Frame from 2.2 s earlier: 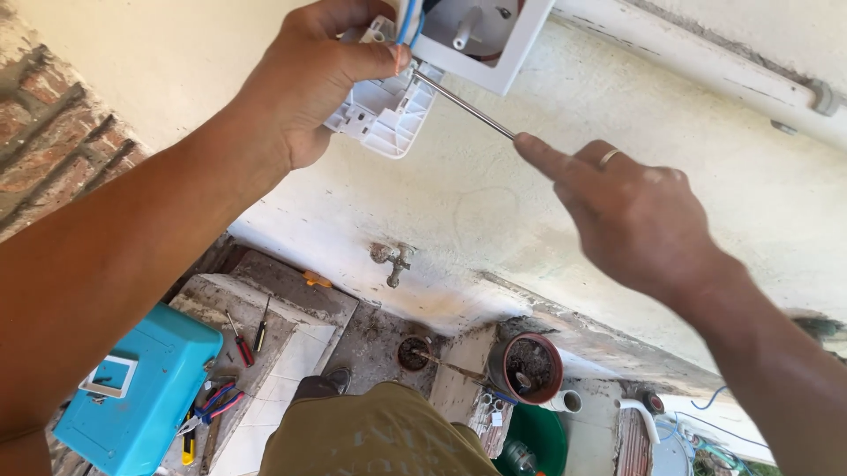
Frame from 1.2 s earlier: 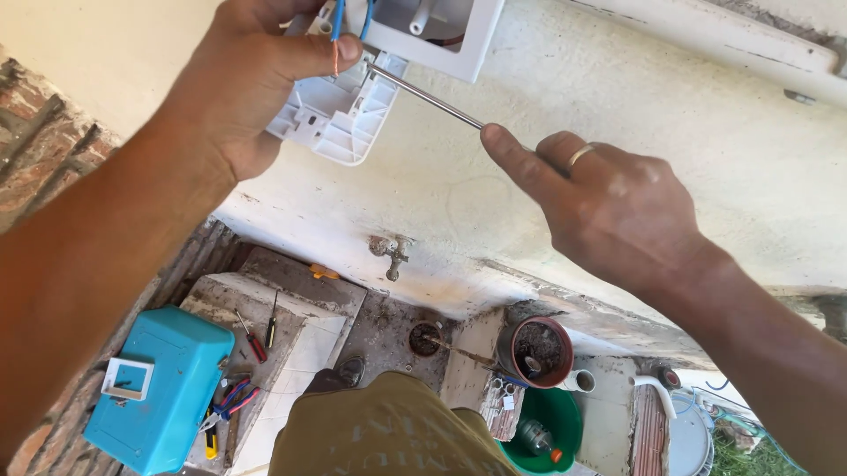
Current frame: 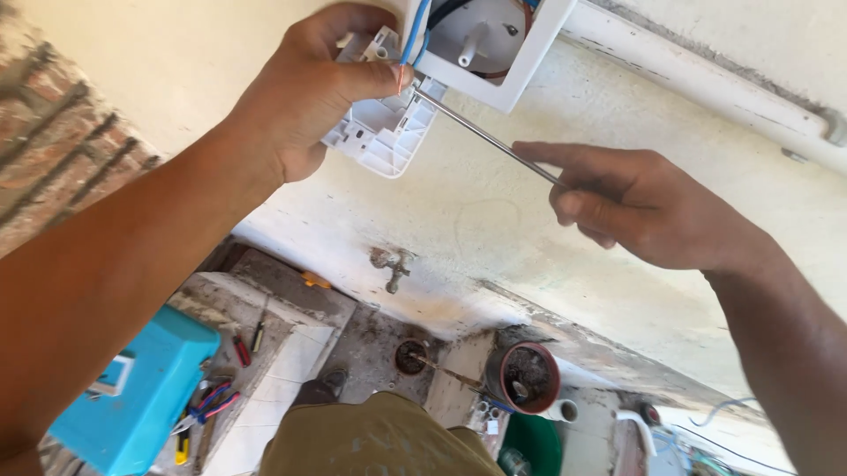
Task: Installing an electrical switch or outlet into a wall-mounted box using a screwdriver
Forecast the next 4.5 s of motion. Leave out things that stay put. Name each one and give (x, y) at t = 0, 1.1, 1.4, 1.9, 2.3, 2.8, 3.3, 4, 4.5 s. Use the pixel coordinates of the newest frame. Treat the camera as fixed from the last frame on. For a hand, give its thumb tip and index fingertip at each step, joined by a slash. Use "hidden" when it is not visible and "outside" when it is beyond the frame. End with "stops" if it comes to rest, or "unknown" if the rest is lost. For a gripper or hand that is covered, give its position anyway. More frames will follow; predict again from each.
white plastic switch plate: (384, 116) (354, 102) (254, 87) (254, 87) (254, 87) (254, 87) (254, 87) (391, 108) (330, 109)
long screwdriver with blue-grey handle: (543, 173) (609, 204) (576, 219) (504, 109) (501, 85) (442, 55) (457, 27) (460, 66) (518, 12)
blue wire with stripped copper end: (416, 29) (415, 17) (415, 17) outside (430, 28) (413, 57) (408, 38) (423, 79) (423, 65)
left hand: (404, 83)/(394, 34) (350, 99)/(372, 40) (338, 39)/(347, 32) (437, 42)/(418, 56) (443, 93)/(406, 74) (415, 82)/(386, 84) (301, 32)/(294, 10) (396, 148)/(412, 92) (350, 39)/(365, 10)
right hand: (562, 207)/(521, 147) (575, 198)/(583, 203) (473, 148)/(484, 159) (434, 96)/(432, 125) (417, 40)/(456, 48) (414, 26)/(414, 19) (412, 33)/(403, 40) (417, 64)/(440, 51) (428, 47)/(445, 36)

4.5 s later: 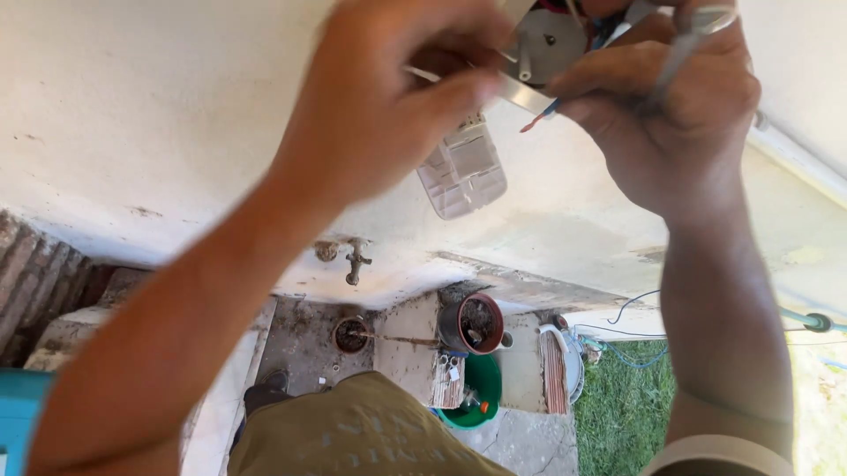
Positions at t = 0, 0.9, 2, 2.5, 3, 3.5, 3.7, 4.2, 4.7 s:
white plastic switch plate: (459, 156) (459, 156) (459, 156) (442, 139) (445, 136) (443, 136) (443, 134) (445, 130) (450, 133)
long screwdriver with blue-grey handle: (668, 77) (726, 184) (781, 228) (628, 96) (610, 94) (571, 131) (561, 134) (558, 143) (559, 143)
blue wire with stripped copper end: (549, 108) (624, 80) (565, 84) (528, 115) (539, 105) (517, 128) stops
left hand: (492, 89)/(506, 60) (652, 120)/(638, 119) (575, 117)/(507, 117) (412, 143)/(467, 119) (467, 218)/(462, 99) (468, 209)/(431, 68) (468, 206)/(432, 67) (470, 208)/(432, 62) (482, 208)/(435, 62)
right hand: (564, 95)/(562, 80) (638, 142)/(620, 160) (681, 172)/(647, 174) (550, 90)/(538, 79) (542, 99)/(576, 86) (549, 114)/(544, 112) (541, 99)/(539, 114) (528, 101)/(531, 115) (524, 113)/(526, 112)

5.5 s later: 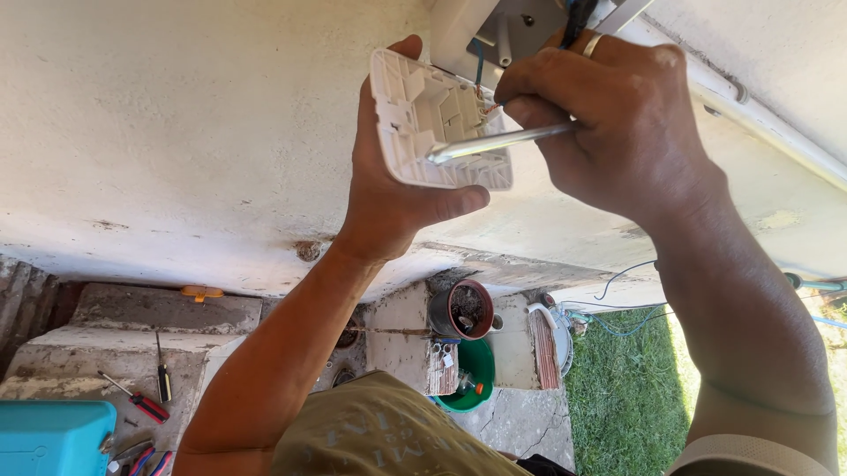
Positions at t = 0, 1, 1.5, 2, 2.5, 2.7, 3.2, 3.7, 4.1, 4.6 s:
white plastic switch plate: (439, 122) hidden hidden (450, 118) (452, 121) (452, 120) (451, 119) (452, 119) stops
long screwdriver with blue-grey handle: (545, 131) (524, 389) (574, 383) (575, 328) (557, 312) (571, 311) (563, 310) (566, 306) (563, 305) (532, 313)
blue wire with stripped copper end: (498, 107) hidden hidden (553, 58) stops
left hand: (484, 198)/(411, 47) (385, 322)/(342, 277) (426, 234)/(396, 181) (482, 181)/(421, 42) (483, 181)/(424, 43) (483, 181)/(421, 41) (482, 182)/(423, 42) (481, 182)/(428, 44) (488, 180)/(439, 49) (483, 181)/(442, 52)
right hand: (512, 95)/(506, 101) (500, 427)/(522, 403) (572, 439)/(593, 413) (611, 436)/(608, 357) (591, 426)/(590, 348) (605, 425)/(600, 346) (577, 431)/(638, 432) (547, 418)/(621, 445) (554, 426)/(653, 429) outside/(505, 444)

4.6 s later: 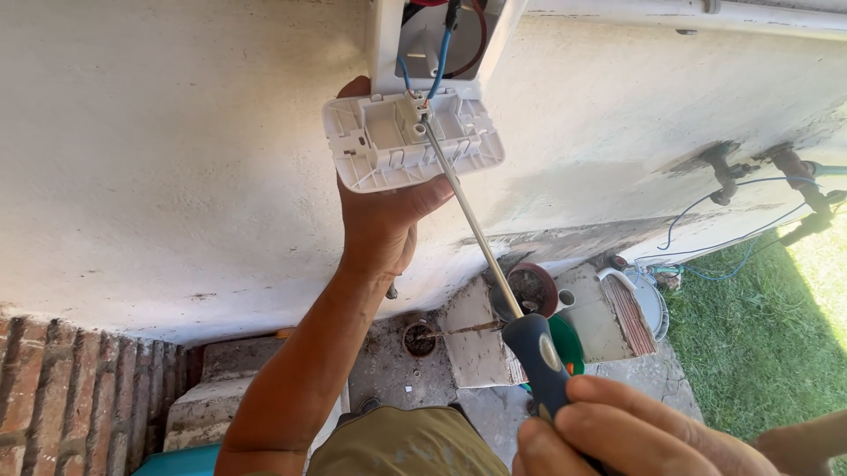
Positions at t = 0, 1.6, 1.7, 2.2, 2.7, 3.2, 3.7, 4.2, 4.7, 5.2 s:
long screwdriver with blue-grey handle: (513, 307) hidden (635, 353) outside outside (661, 11) outside (621, 220) (612, 308) (607, 358)
blue wire with stripped copper end: (442, 61) (442, 61) (442, 61) (430, 99) (435, 96) (439, 94) hidden hidden (452, 92) (456, 59)
left hand: (447, 190)/(371, 87) (463, 188)/(377, 84) (462, 192)/(378, 90) (459, 187)/(370, 85) (460, 187)/(368, 86) (466, 183)/(366, 86) (466, 186)/(368, 88) (474, 188)/(368, 90) stops

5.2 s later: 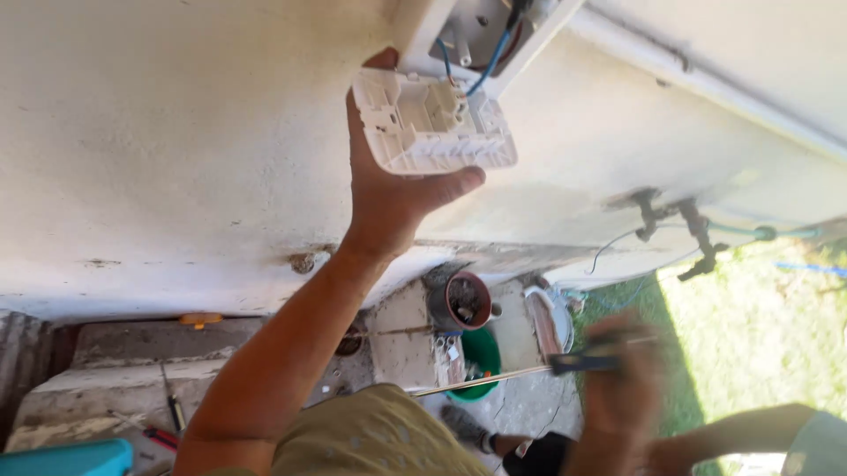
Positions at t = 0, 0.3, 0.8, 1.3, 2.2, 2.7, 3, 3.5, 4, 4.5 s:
white plastic switch plate: (431, 122) (432, 125) (432, 121) (430, 112) (427, 107) (415, 115) (426, 114) (429, 107) (422, 127) (430, 118)
long screwdriver with blue-grey handle: (540, 369) (422, 472) (602, 357) (555, 314) (539, 326) (537, 302) (551, 324) (533, 281) (526, 312) (500, 307)
left hand: (473, 183)/(397, 66) (461, 181)/(393, 57) (463, 175)/(399, 56) (470, 165)/(400, 54) (471, 159)/(397, 52) (461, 171)/(389, 79) (470, 170)/(389, 57) (473, 163)/(394, 58) (461, 184)/(401, 93) (426, 176)/(442, 198)
right hand: (635, 349)/(641, 335) outside/(454, 471) (611, 434)/(636, 391) (579, 383)/(596, 329) (580, 399)/(583, 333) (545, 370)/(553, 301) (585, 357)/(573, 310) (538, 396)/(544, 280) (562, 317)/(538, 297) (533, 325)/(515, 307)

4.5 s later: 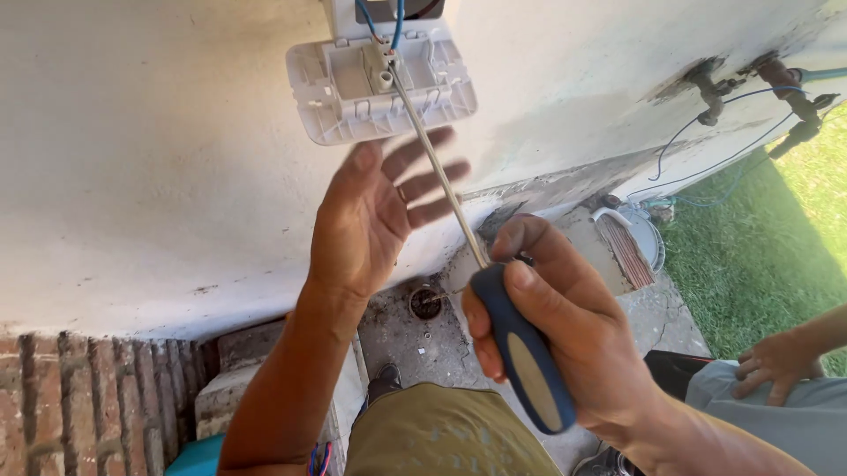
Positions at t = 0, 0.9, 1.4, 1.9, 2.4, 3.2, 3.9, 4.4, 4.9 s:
white plastic switch plate: (381, 85) (381, 85) (386, 85) (395, 80) (409, 82) (401, 85) stops
long screwdriver with blue-grey handle: (480, 259) (477, 267) (503, 252) (500, 243) (508, 260) (516, 231) (523, 240) (524, 241) (533, 243)
left hand: (380, 150)/(410, 164) (254, 154)/(382, 126) (354, 82)/(397, 64) (355, 90)/(378, 58) (368, 80)/(400, 48) (365, 91)/(385, 50) (368, 93)/(382, 59) stops
right hand: (514, 270)/(500, 255) (483, 363)/(480, 283) (518, 338)/(530, 276) (552, 330)/(531, 244) (572, 438)/(521, 226) (572, 364)/(562, 296) (555, 347)/(600, 286) (546, 311)/(535, 250) (574, 340)/(551, 249)

